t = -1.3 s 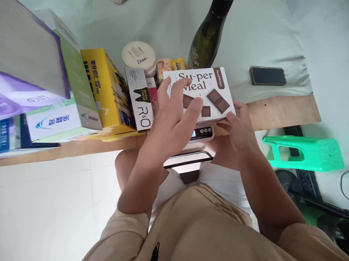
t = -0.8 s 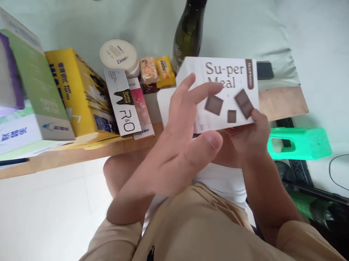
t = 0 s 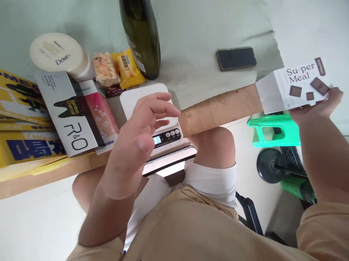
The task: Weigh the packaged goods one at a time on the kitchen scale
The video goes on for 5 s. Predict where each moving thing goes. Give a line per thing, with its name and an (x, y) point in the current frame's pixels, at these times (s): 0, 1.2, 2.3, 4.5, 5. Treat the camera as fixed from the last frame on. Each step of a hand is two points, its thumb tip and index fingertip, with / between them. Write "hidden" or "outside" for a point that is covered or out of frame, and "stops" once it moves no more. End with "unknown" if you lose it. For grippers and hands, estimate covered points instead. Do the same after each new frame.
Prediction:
white Su-per Meal box: (294, 87) (284, 88) (290, 84) (263, 102) (263, 102)
black and white R&O toothpaste box: (68, 112) (68, 112) (68, 112) hidden (127, 102)
left hand: (160, 140)/(179, 118) (154, 132)/(170, 123) (146, 129)/(160, 113) unknown
right hand: (331, 89)/(314, 82) (297, 95)/(281, 97) (298, 94)/(291, 98) (85, 148)/(77, 126) (144, 135)/(144, 116)

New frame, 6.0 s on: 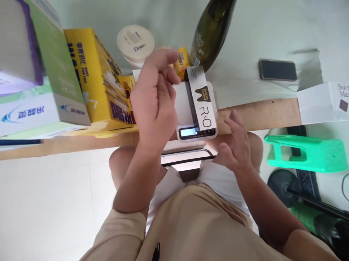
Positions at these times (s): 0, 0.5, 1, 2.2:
black and white R&O toothpaste box: (201, 100) (201, 100) (201, 100) (301, 101)
left hand: (165, 65)/(184, 61) (179, 86)/(200, 108) (193, 77)/(186, 109) (213, 105)/(206, 123)
right hand: (219, 144)/(225, 119) (215, 143)/(217, 116) (195, 111)/(202, 91) (295, 117)/(301, 109)

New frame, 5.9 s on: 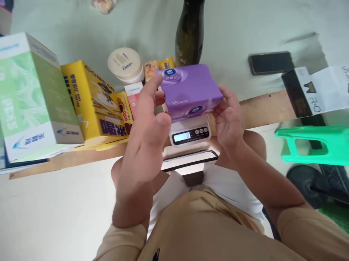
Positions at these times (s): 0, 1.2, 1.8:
left hand: (171, 116)/(167, 76) (156, 90)/(156, 93) (143, 97)/(147, 92)
right hand: (226, 108)/(215, 88) (240, 103)/(215, 108) (247, 100)/(221, 103)

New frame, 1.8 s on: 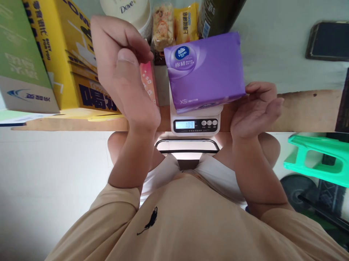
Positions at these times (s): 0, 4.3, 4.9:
light green toothpaste box: (22, 65) hidden (200, 86)

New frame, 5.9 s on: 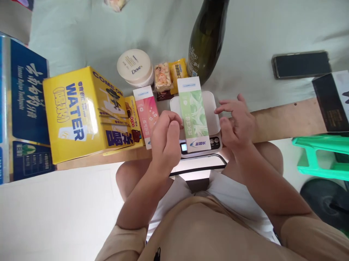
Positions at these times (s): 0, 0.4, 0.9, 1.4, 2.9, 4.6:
light green toothpaste box: (194, 114) (194, 114) (194, 114) (194, 114) (335, 134) (340, 101)
left hand: (175, 117)/(182, 127) (140, 103)/(143, 115) (157, 101)/(171, 114) (156, 103)/(168, 126) (161, 134)/(182, 142) unknown
right hand: (222, 116)/(215, 114) (238, 119)/(224, 117) (235, 120)/(220, 118) (235, 117)/(217, 115) (327, 136)/outside (119, 164)/(109, 139)

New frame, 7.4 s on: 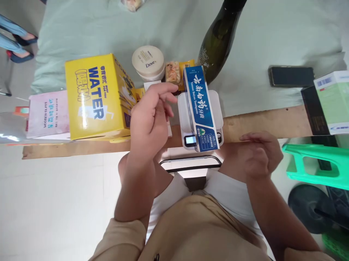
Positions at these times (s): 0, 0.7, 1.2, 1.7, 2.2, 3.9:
blue Yunnan Baiyao toothpaste box: (200, 109) (200, 109) (200, 109) (200, 109) (211, 118) outside
left hand: (168, 94)/(180, 95) (171, 109)/(176, 118) unknown
right hand: (251, 146)/(242, 137) (234, 154)/(239, 145) (228, 155)/(231, 143) (215, 122)/(219, 110) (205, 133)/(205, 107) outside

